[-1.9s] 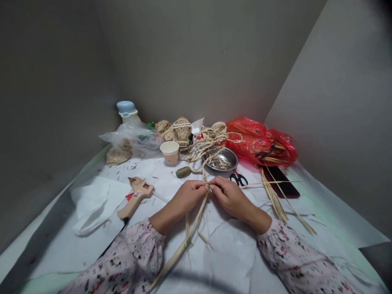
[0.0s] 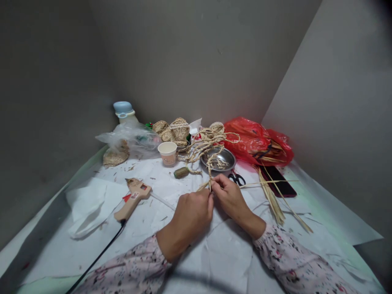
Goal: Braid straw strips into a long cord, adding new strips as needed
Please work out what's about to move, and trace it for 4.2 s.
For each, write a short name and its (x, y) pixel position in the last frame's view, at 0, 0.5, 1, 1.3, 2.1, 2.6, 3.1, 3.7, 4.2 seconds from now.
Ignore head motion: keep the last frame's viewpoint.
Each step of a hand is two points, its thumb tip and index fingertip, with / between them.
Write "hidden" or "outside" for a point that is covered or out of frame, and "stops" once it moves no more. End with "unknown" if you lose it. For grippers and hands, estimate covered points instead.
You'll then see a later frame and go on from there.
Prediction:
braided straw cord: (209, 171) (211, 168) (206, 171) (206, 171) (201, 172) stops
pale straw strip: (267, 183) (267, 183) (267, 183) (267, 183) (267, 183) (267, 183) (282, 181) (229, 208) (221, 240)
left hand: (210, 197)/(210, 200) (214, 200)/(212, 204) (210, 184)/(210, 199) (210, 187)/(208, 199) (205, 183)/(198, 191) (202, 181)/(200, 190) (203, 181)/(200, 190) (205, 182)/(205, 190) (208, 182)/(207, 190)
right hand: (213, 183)/(211, 187) (212, 181)/(212, 185) (210, 185)/(210, 191) (210, 187)/(208, 192) (204, 200)/(202, 201) (229, 177)/(226, 179) (250, 186)/(244, 185) (219, 184)/(215, 175) (209, 189)/(205, 183)

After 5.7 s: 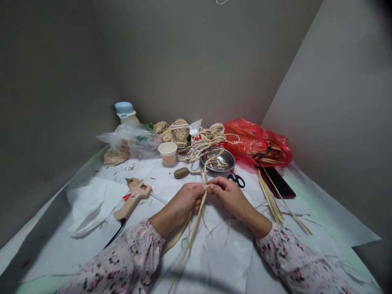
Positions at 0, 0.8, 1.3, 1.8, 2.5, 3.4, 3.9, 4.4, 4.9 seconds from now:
braided straw cord: (205, 171) (206, 172) (208, 172) (208, 172) (210, 173) (209, 174) (211, 172) (212, 170) (214, 169)
pale straw strip: (189, 243) (206, 241) (208, 241) (207, 242) (192, 245) (194, 246) (188, 253) (187, 256) (186, 264)
left hand: (211, 187)/(208, 196) (210, 189)/(209, 198) (212, 192)/(210, 199) (210, 193)/(209, 199) (210, 195)/(208, 202) (208, 193)/(207, 202) (207, 189)/(207, 200) (209, 197)/(210, 202) (212, 200)/(211, 206)
right hand: (211, 187)/(207, 186) (211, 189)/(208, 189) (212, 190)/(210, 189) (212, 191)/(209, 190) (211, 192)/(211, 198) (212, 191)/(212, 195) (213, 188)/(214, 192) (213, 185)/(211, 188) (212, 183)/(212, 187)

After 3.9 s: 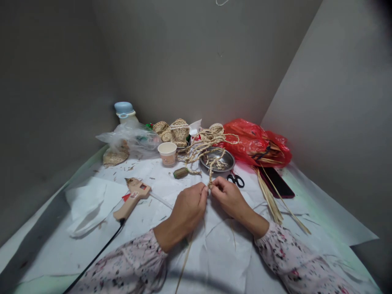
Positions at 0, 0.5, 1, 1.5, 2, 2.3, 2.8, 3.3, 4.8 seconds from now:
braided straw cord: (211, 171) (211, 170) (214, 169) (213, 169) (207, 171) (206, 173) (203, 173) (200, 173) (209, 175)
pale straw strip: (187, 252) (186, 255) (186, 264) (188, 257) (190, 248) (171, 244) (187, 248) (191, 247) (186, 249)
left hand: (207, 189)/(207, 200) (208, 197)/(209, 202) (211, 200)/(210, 205) (213, 201)/(213, 206) (209, 186)/(213, 194) (212, 190)/(211, 201) (203, 188)/(205, 198) (203, 186)/(200, 193) (210, 192)/(207, 201)
right hand: (213, 188)/(213, 192) (212, 185)/(211, 187) (211, 182)/(211, 186) (213, 182)/(213, 185) (209, 186)/(211, 191) (210, 189)/(209, 192) (211, 187)/(211, 194) (204, 201)/(198, 203) (212, 192)/(209, 196)

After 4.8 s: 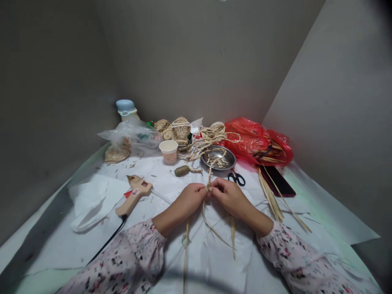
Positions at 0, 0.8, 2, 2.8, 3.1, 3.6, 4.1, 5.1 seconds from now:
braided straw cord: (210, 172) (203, 168) hidden (203, 168) (206, 169) stops
pale straw strip: (187, 245) (185, 236) hidden hidden hidden hidden hidden hidden
pale straw strip: (285, 202) (274, 180) (200, 196) (193, 218) (189, 227) (184, 233) (201, 237) (189, 241)
left hand: (211, 190)/(208, 198) (207, 180)/(205, 189) unknown
right hand: (213, 190)/(210, 193) (233, 171)/(231, 172) (206, 219)/(199, 223) (217, 178)/(212, 174) (214, 181)/(210, 182) (213, 185)/(211, 188) (211, 187)/(210, 189) (215, 185)/(208, 184)

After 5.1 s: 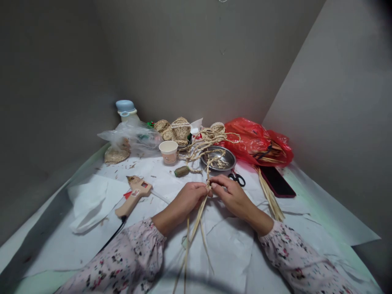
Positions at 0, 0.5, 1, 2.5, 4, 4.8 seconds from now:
left hand: (212, 191)/(211, 197) (213, 191)/(210, 199) (210, 191)/(209, 200) (212, 203)/(212, 204) (214, 187)/(211, 199) (206, 184)/(201, 194)
right hand: (215, 186)/(208, 185) (213, 189)/(209, 194) (213, 190)/(209, 194) (212, 186)/(209, 187) (213, 186)/(210, 188) (209, 193)/(204, 192)

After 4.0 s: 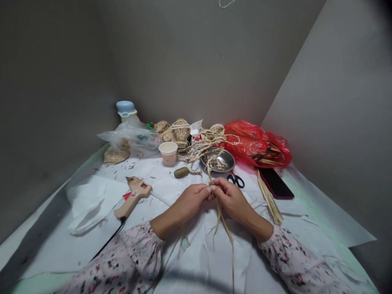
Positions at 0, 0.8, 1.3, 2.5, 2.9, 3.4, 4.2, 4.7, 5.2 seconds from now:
left hand: (213, 189)/(211, 201) (206, 186)/(201, 195) (207, 184)/(203, 193) (212, 192)/(210, 201) (208, 193)/(208, 201) (206, 190)/(208, 198) (213, 199)/(211, 200) (213, 197)/(213, 203) (209, 188)/(212, 197)
right hand: (212, 188)/(209, 190) (208, 194)/(203, 193) (207, 202)/(201, 197) (209, 190)/(206, 196) (213, 192)/(210, 196) (215, 189)/(212, 191) (212, 184)/(212, 187) (215, 182)/(215, 185) (211, 187)/(209, 189)

